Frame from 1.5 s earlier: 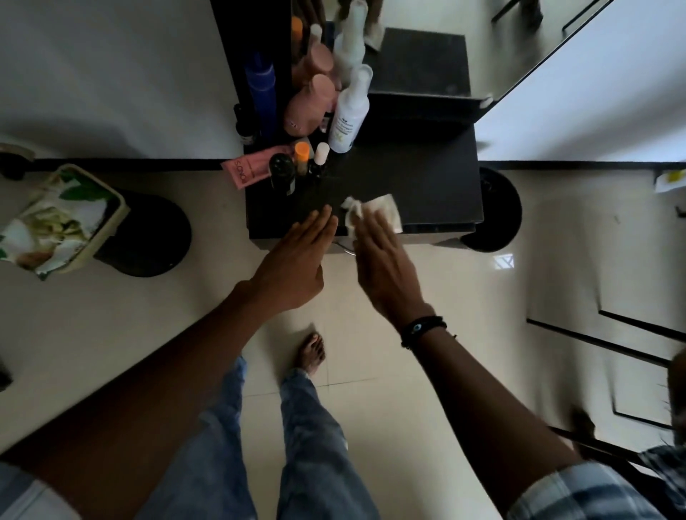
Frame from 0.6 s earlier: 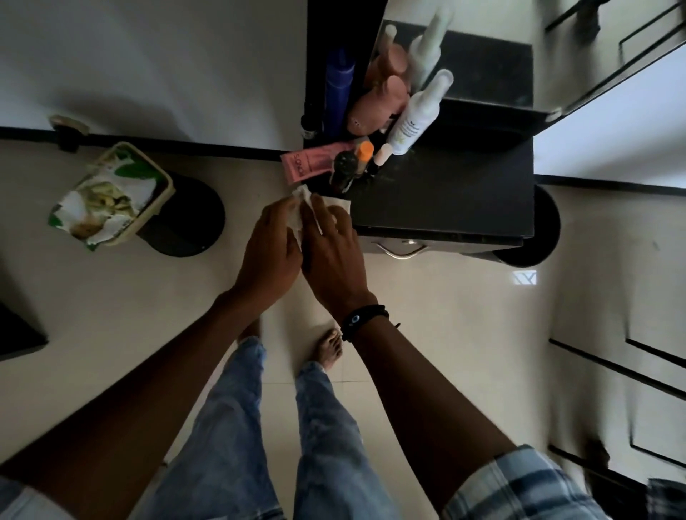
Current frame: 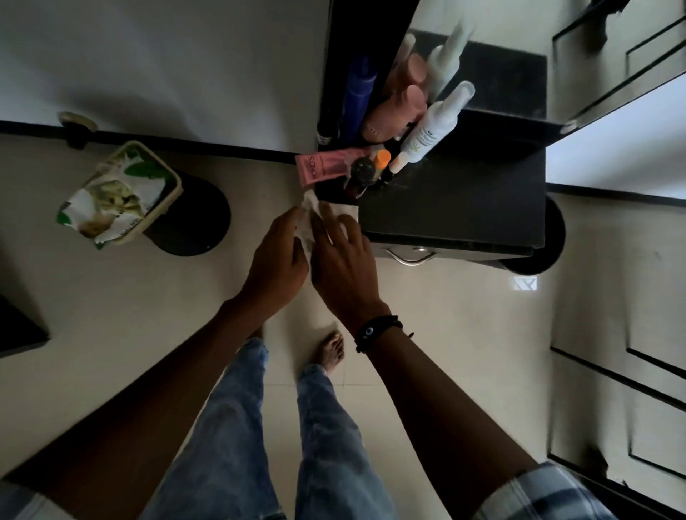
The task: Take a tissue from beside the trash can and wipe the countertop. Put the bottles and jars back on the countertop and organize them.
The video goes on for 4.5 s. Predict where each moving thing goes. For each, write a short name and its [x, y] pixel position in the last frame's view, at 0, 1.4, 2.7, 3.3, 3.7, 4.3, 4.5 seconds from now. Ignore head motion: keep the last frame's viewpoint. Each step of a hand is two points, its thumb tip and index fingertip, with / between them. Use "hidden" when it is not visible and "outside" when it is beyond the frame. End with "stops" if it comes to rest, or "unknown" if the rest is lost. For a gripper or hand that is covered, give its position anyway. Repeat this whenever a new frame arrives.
white tissue: [325, 217] [290, 239] [113, 184] [121, 184] stops
left hand: [296, 239]/[300, 205] [271, 248]/[271, 219] [88, 196]/[95, 187] [103, 207]/[89, 185] [132, 198]/[118, 174] [320, 204]/[298, 161] [356, 201]/[327, 156]
right hand: [320, 251]/[319, 216] [293, 259]/[291, 231] [120, 191]/[130, 172] [123, 195]/[128, 166] [144, 207]/[181, 165] [402, 186]/[422, 188] [423, 149]/[455, 146]

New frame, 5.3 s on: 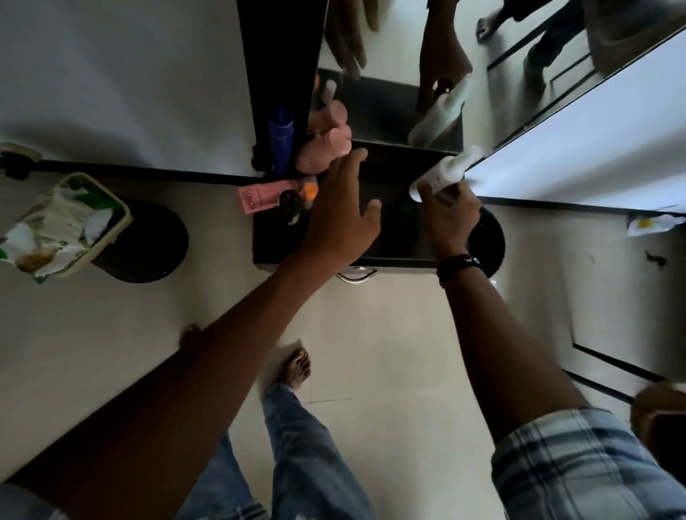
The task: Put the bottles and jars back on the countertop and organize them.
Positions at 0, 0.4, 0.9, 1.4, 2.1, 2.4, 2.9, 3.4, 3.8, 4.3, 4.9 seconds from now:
white spray bottle: [445, 174] [474, 164] stops
small dark bottle with white cap: [324, 198] [324, 198] [324, 198] [332, 199] [465, 201] stops
dark bottle with round black cap: [290, 205] [290, 205] [290, 205] [299, 192] [312, 203] [308, 207] [299, 211] [407, 185] [442, 175] stops
slim bottle with orange cap: [309, 194] [309, 194] [309, 194] [309, 194] [309, 194] [309, 194] [315, 191] [461, 220] [465, 214] stops
left hand: [377, 199]/[363, 149] [410, 202]/[406, 154] [302, 216]/[273, 155] [316, 204]/[302, 185] [332, 212]/[320, 190] [327, 214]/[316, 190] [312, 231]/[316, 185] [412, 200]/[412, 175] [442, 190]/[444, 164] [439, 193]/[433, 164] [397, 215]/[395, 180]
right hand: [423, 185]/[434, 186] [451, 174]/[462, 180] [330, 227]/[346, 197] [321, 204]/[331, 195] [453, 206]/[456, 208] [417, 229]/[433, 218] [315, 206]/[309, 200] [448, 226]/[453, 226] [457, 225]/[458, 222] [450, 224]/[459, 219] [441, 230]/[469, 221]

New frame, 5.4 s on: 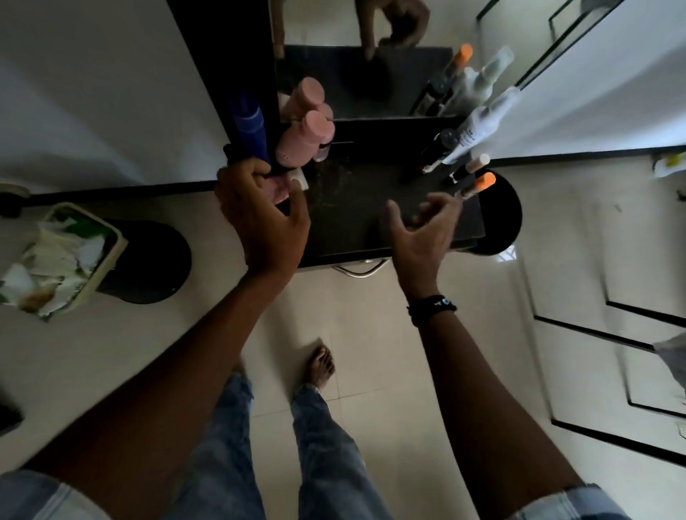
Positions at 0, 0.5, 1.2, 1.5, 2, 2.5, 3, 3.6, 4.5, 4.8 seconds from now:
peach-pink powder bottle: [302, 139] [316, 136] [322, 152] [318, 162] [321, 163] [414, 212] [427, 219] [456, 227] [480, 206] [484, 209]
small bottle with mauve-pink cap: [324, 139] [334, 137] [348, 133] [345, 140] [350, 142] [440, 193] [446, 186] [441, 189] stops
tall blue bottle: [249, 129] [273, 112] [263, 129] [266, 124] [287, 128] [400, 156] [438, 162] [431, 163] stops
left hand: [293, 185]/[267, 175] [299, 154]/[290, 153] [286, 143]/[253, 150] [285, 134]/[239, 127] [303, 151]/[273, 112] [409, 179]/[398, 141] [436, 188]/[439, 151] [435, 186]/[427, 154] [400, 212]/[383, 159] [394, 212]/[375, 160]
right hand: [392, 205]/[425, 200] [319, 148]/[333, 142] [334, 164]/[347, 148] [325, 169]/[355, 142] [338, 143]/[350, 143] [432, 191]/[440, 188] [443, 186]/[449, 180] [454, 206]/[473, 211] [461, 195]/[487, 196] [463, 195]/[486, 202]

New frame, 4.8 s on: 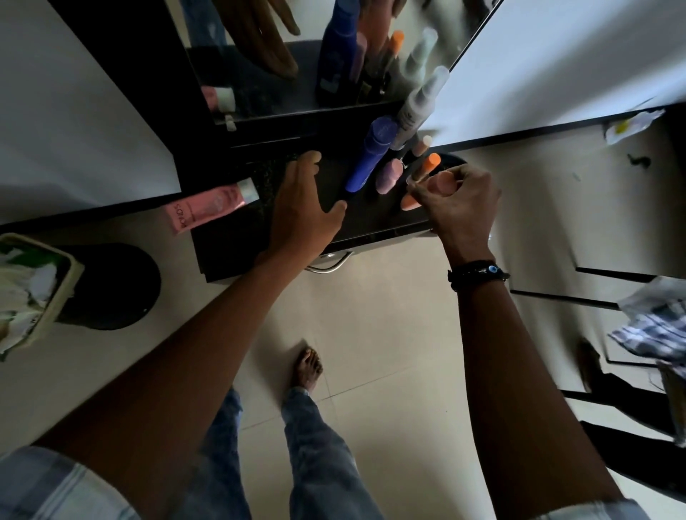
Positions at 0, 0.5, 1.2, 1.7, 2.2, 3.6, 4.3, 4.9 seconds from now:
peach-pink powder bottle: [431, 190] [434, 195] [414, 207] [413, 202] stops
pink tube with white cap: [209, 205] [209, 205] [209, 205] [209, 205] [234, 197] [365, 214] stops
left hand: [344, 203]/[318, 152] [346, 208]/[321, 158] [338, 220]/[317, 175] [310, 211]/[293, 174] [235, 219]/[217, 189] [342, 222]/[328, 199] [296, 234]/[285, 206] [137, 287]/[119, 268]
right hand: [408, 178]/[433, 183] [408, 186]/[447, 179] [432, 204]/[428, 195] [426, 190]/[447, 195] [262, 211]/[275, 206] [386, 232]/[410, 222] [367, 253]/[404, 242] [153, 300]/[174, 278]

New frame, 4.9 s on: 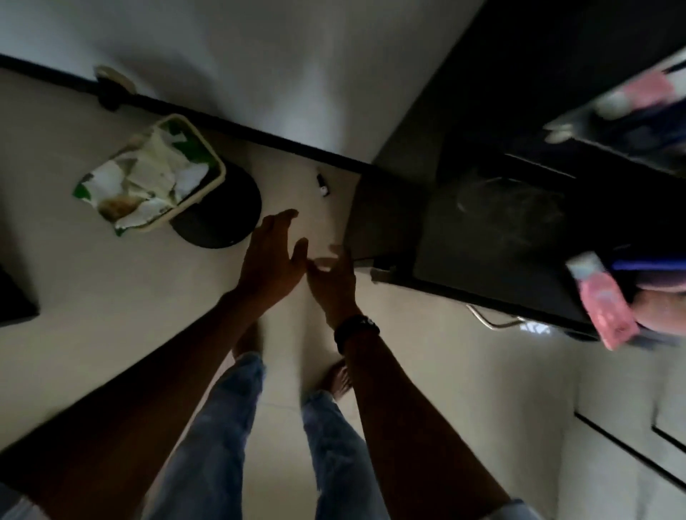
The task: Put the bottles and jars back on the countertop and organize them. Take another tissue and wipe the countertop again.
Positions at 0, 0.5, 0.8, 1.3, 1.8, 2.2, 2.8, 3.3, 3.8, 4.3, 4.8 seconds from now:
small black dropper bottle: [323, 184] [323, 184] [313, 206] [290, 264] [610, 325] [641, 318] [635, 311] stops
left hand: [304, 242]/[295, 211] [292, 218]/[291, 195] unknown
right hand: [304, 261]/[327, 247] [308, 199]/[321, 183] unknown

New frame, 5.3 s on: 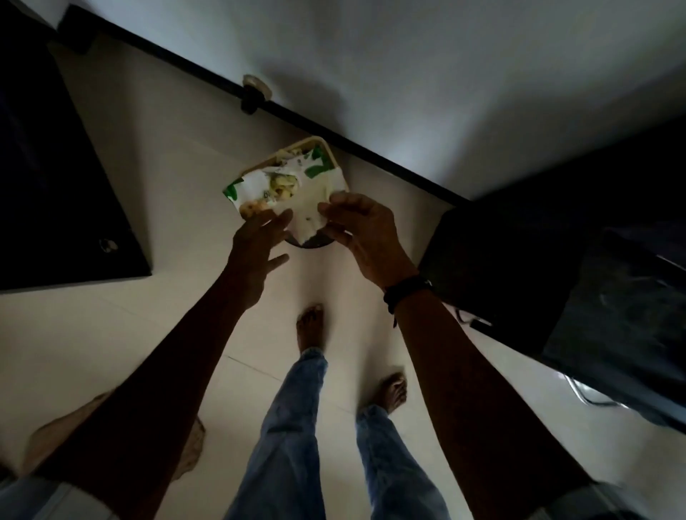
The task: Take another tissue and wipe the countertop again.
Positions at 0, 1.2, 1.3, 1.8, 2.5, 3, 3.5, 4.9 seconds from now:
white tissue: [313, 204] [654, 363] [631, 353] outside [632, 257] [685, 349] outside [589, 365]
left hand: [292, 215]/[286, 210] [635, 356]/[623, 320] [618, 350]/[613, 315] [594, 308]/[597, 276] [569, 307]/[586, 291] [581, 320]/[573, 295] [602, 303]/[596, 296] [578, 300]/[564, 287]
right hand: [324, 216]/[332, 203] [656, 393]/[661, 369] [621, 384]/[634, 359] [669, 313]/outside [619, 283]/[632, 245] [653, 364]/outside [646, 371]/outside [568, 399]/[601, 371]

